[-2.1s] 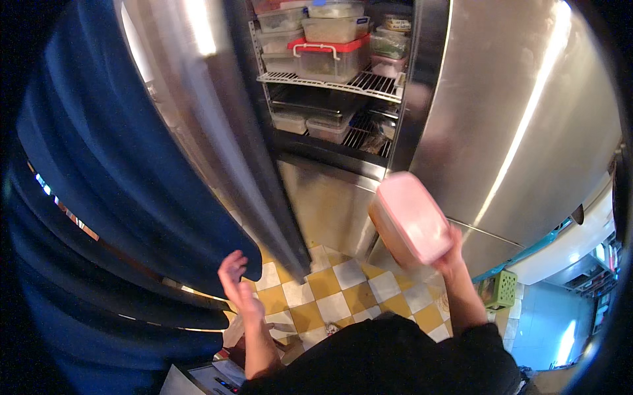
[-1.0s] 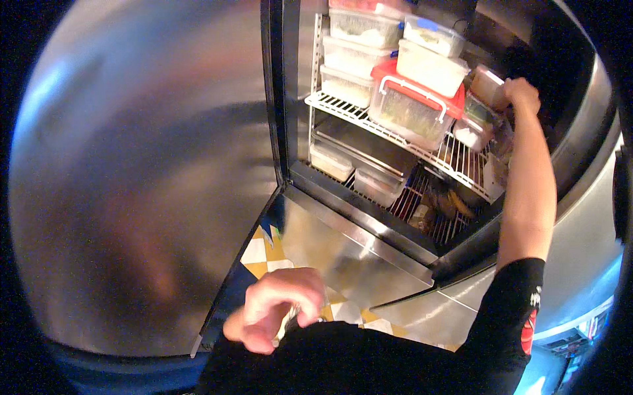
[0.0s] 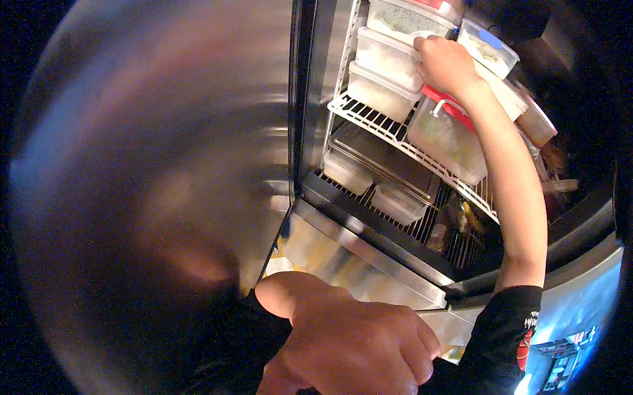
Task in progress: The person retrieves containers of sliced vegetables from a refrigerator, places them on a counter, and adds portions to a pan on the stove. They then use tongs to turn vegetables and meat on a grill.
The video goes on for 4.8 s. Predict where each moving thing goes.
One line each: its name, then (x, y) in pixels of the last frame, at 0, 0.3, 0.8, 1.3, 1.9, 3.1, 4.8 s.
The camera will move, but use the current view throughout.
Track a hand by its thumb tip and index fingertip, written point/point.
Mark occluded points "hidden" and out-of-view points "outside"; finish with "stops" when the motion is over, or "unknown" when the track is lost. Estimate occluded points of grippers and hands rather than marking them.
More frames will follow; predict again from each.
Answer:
clear plastic container of white mushrooms: (389, 59) (389, 59) (378, 67) (368, 78) (383, 77) (409, 290) (369, 295)
translucent lid with blue clips: (390, 44) (390, 44) (379, 51) (367, 60) hidden (397, 273) (367, 292)
clear container of green vegetables: (405, 22) (405, 22) (404, 25) (403, 33) hidden (394, 51) hidden
clear container of red vegetables: (435, 5) (435, 5) outside (426, 7) hidden (460, 37) hidden
left hand: outside outside (367, 94)/(362, 91) (365, 70)/(368, 75) (399, 49)/(404, 48) (300, 387)/(280, 297) (301, 317)/(296, 287)
right hand: (425, 62)/(425, 49) (421, 60)/(421, 53) (414, 70)/(419, 60) (406, 83)/(410, 68) (429, 27)/(448, 21) (397, 56)/(397, 45) unknown

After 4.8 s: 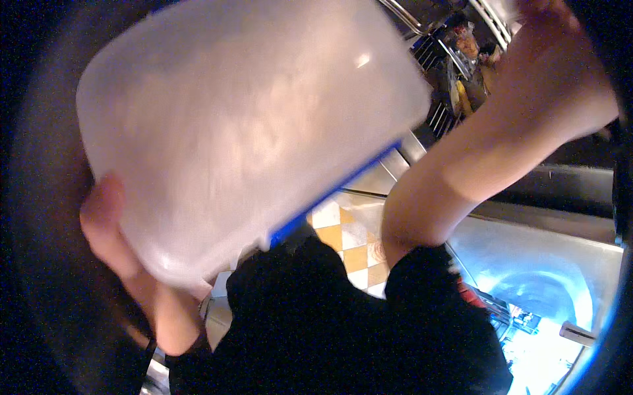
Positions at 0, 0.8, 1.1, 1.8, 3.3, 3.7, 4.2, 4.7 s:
clear plastic container of white mushrooms: (252, 128) (243, 241) (217, 266) (175, 367) (475, 326) (501, 314) (513, 287) (519, 288)
translucent lid with blue clips: (252, 123) (242, 239) (216, 265) (175, 371) (478, 325) (502, 315) (514, 288) (520, 288)
blue-clip lidded container of pale yellow vegetables: hidden hidden (444, 5) (385, 212) (447, 362) (481, 344) (510, 317) (521, 289)
left hand: (109, 171)/(147, 122) (198, 294)/(185, 257) (180, 312)/(172, 281) (126, 363)/(96, 303) (486, 313)/(482, 316) (502, 313)/(499, 312) (508, 296)/(507, 292) (515, 288)/(516, 285)

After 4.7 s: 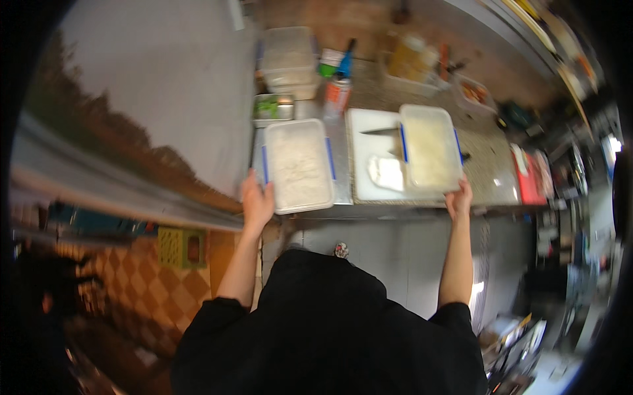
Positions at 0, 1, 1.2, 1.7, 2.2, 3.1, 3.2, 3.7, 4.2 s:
translucent lid with blue clips: (299, 164) (299, 164) (299, 164) (299, 164) (299, 164) (299, 164) (299, 164) (294, 148) (288, 145)
left hand: (266, 182)/(259, 172) (269, 223)/(257, 209) (273, 247)/(263, 235) (330, 312)/(329, 310) (325, 318)/(331, 312) (326, 312)/(329, 310) (321, 312)/(322, 310) (296, 330)/(290, 327) (310, 330)/(305, 326)
right hand: (463, 182)/(456, 169) (351, 180)/(349, 176) (334, 217)/(338, 220) (349, 267)/(348, 264) (327, 301)/(324, 298) (328, 302)/(324, 301) (324, 294)/(320, 292) (330, 148)/(335, 144) (305, 144)/(308, 145)

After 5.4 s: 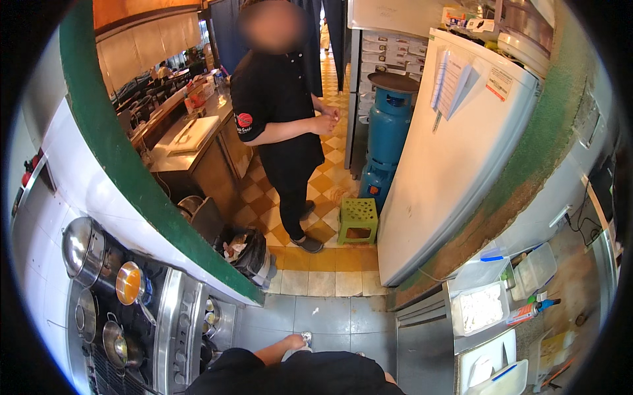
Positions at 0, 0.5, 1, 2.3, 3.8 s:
right hand: (367, 369)/(367, 370) (374, 376)/(374, 376) (371, 376)/(372, 377) (364, 372)/(364, 375) (447, 349)/(447, 343)

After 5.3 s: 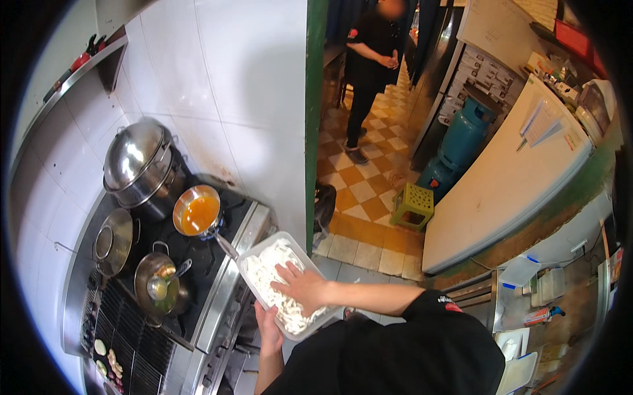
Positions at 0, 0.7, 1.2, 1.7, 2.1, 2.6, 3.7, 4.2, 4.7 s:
clear plastic container of white mushrooms: (287, 285) (347, 278) (347, 277) (347, 273) (349, 272) (352, 271) stops
left hand: (277, 308)/(269, 291) (343, 284)/(338, 270) (344, 284)/(341, 270) (346, 280)/(342, 268) (347, 278)/(345, 265) stops
right hand: (309, 309)/(277, 282) (365, 291)/(355, 270) (370, 284)/(364, 271) (371, 274)/(367, 268) (375, 286)/(366, 266) (371, 294)/(363, 268) (373, 288)/(370, 264) (374, 292)/(364, 265) (378, 275)/(380, 263)

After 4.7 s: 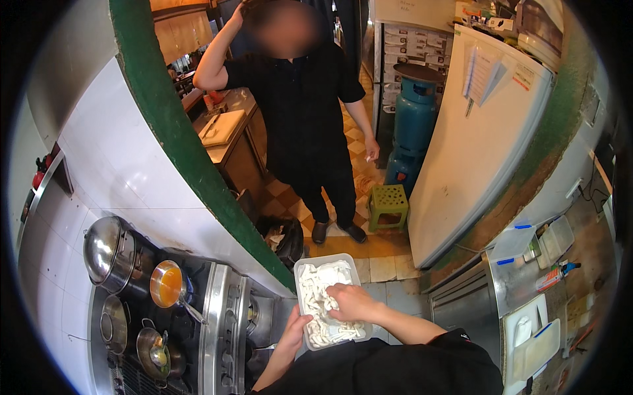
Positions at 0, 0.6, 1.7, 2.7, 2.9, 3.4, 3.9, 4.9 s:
clear plastic container of white mushrooms: (332, 301) (330, 300) (225, 332) (217, 322) (218, 319) (235, 339) (284, 337) (444, 305)
translucent lid with blue clips: (512, 244) (512, 244) (512, 244) (512, 244) (512, 244) (512, 244) (512, 244) (532, 246)
handful of white mushrooms: hidden hidden (161, 265) (163, 295) (163, 295) (163, 295) (163, 295) hidden
small pinch of white mushrooms: hidden hidden hidden hidden (199, 324) (169, 284) hidden hidden
left hand: (310, 317)/(309, 302) (307, 318)/(305, 301) (219, 356)/(218, 344) (214, 347)/(212, 336) (215, 342)/(210, 333) (231, 360)/(227, 348) (268, 357)/(263, 340) (431, 290)/(431, 297)
right hand: (333, 310)/(332, 297) (330, 313)/(313, 291) (153, 277)/(151, 271) (172, 302)/(171, 300) (206, 322)/(197, 321) (171, 289)/(174, 287) (268, 257)/(268, 258) (538, 255)/(541, 250)

